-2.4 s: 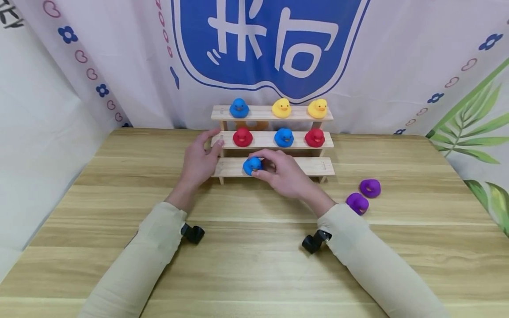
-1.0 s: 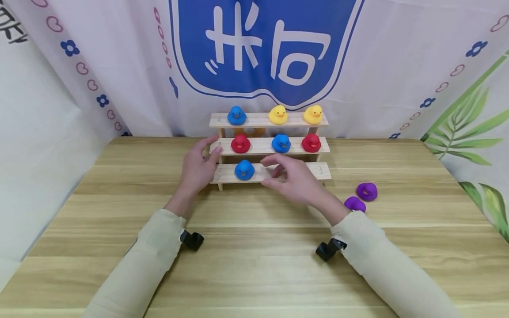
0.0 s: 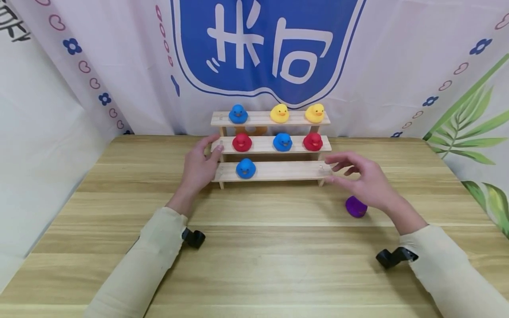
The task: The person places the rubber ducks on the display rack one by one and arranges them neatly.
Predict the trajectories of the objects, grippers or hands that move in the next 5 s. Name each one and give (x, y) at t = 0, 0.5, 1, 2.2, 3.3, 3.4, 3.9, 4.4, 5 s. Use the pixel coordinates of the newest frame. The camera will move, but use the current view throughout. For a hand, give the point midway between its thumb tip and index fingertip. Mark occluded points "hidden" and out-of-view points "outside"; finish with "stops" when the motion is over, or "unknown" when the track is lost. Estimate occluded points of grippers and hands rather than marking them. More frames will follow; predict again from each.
purple rubber duck: (369, 190) (369, 190) (368, 190) (360, 181) (318, 173) (314, 173) (295, 171) (287, 170) (288, 170)
right hand: (319, 169) (349, 173) (359, 186) (346, 179) (308, 173) (305, 173) (288, 171) (281, 170) (282, 171)

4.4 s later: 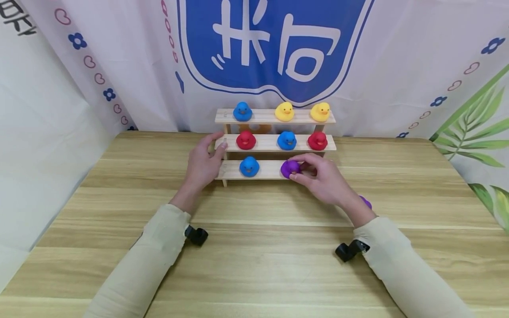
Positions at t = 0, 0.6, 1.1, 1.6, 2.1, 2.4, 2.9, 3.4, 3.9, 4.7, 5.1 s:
purple rubber duck: (365, 203) (365, 203) (365, 203) (365, 203) (365, 203) (365, 203) (365, 203) (365, 203) (361, 210) (351, 191) (342, 173)
right hand: (284, 169) (286, 170) (291, 168) (302, 170) (327, 173) (337, 178) (343, 188) (348, 198) (350, 211) (342, 191) (331, 173)

